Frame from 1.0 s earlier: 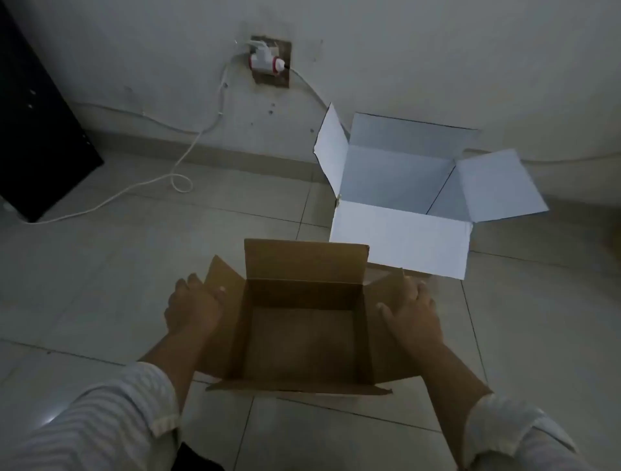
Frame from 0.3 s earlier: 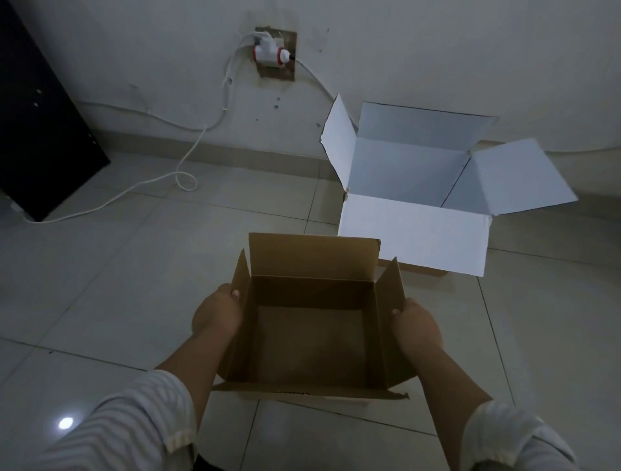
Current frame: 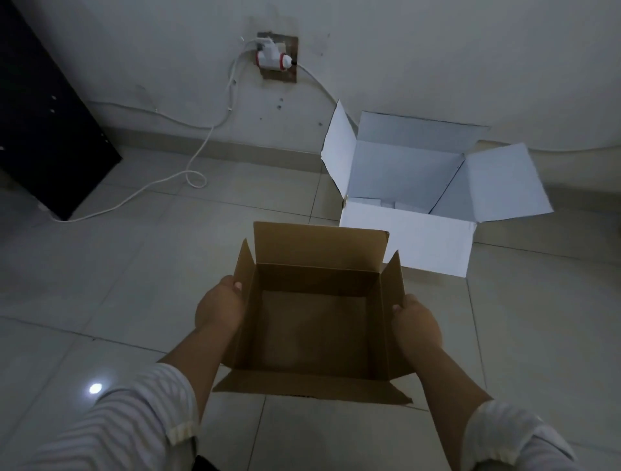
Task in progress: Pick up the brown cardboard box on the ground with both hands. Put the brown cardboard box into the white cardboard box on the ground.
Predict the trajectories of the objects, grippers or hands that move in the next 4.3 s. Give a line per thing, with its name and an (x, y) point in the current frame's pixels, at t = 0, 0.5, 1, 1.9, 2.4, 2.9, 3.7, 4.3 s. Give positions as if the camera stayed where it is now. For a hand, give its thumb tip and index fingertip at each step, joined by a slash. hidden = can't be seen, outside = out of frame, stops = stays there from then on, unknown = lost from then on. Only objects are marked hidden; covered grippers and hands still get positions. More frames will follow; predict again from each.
brown cardboard box: (314, 320) (349, 166) outside (468, 88) (451, 97) (437, 127) (415, 182) (416, 183)
left hand: (234, 281)/(231, 284) (174, 87)/(178, 119) outside (388, 64)/(381, 80) (381, 72)/(373, 84) (375, 109)/(369, 117) (363, 164)/(359, 168) (360, 191)/(361, 172)
right hand: (400, 305)/(402, 308) (553, 138)/(548, 162) outside (546, 88)/(546, 99) (518, 94)/(518, 104) (496, 126)/(498, 135) (464, 182)/(464, 187) (452, 201)/(458, 187)

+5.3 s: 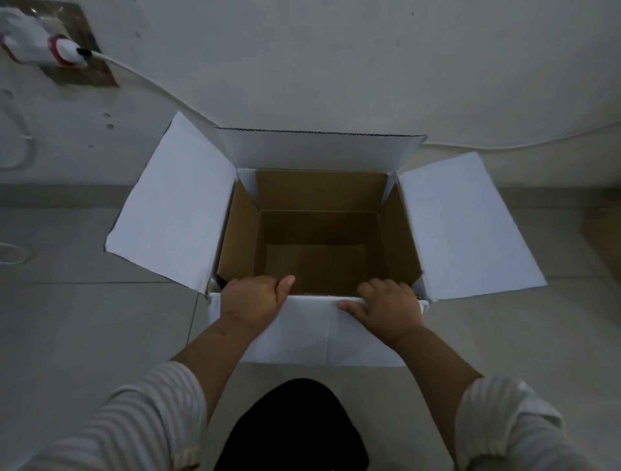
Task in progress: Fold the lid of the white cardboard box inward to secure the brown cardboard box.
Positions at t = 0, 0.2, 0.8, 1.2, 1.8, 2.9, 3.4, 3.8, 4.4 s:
brown cardboard box: (318, 243) (324, 240) (386, 230) (456, 231) (530, 224) (577, 209) (587, 208) (597, 201) (606, 193)
white cardboard box: (318, 245) (328, 242) (422, 242) (507, 245) (592, 237) outside outside outside outside
left hand: (291, 277)/(271, 295) (297, 271)/(272, 298) (352, 262)/(328, 273) (423, 258)/(397, 272) (504, 245)/(473, 259) (562, 249)/(524, 255) (576, 247)/(538, 253) (604, 239)/(560, 239) (620, 228)/(575, 230)
right hand: (343, 298)/(360, 296) (348, 295)/(366, 298) (410, 283)/(415, 278) (490, 280)/(485, 278) (564, 268)/(561, 273) outside/(609, 263) outside/(616, 259) outside outside

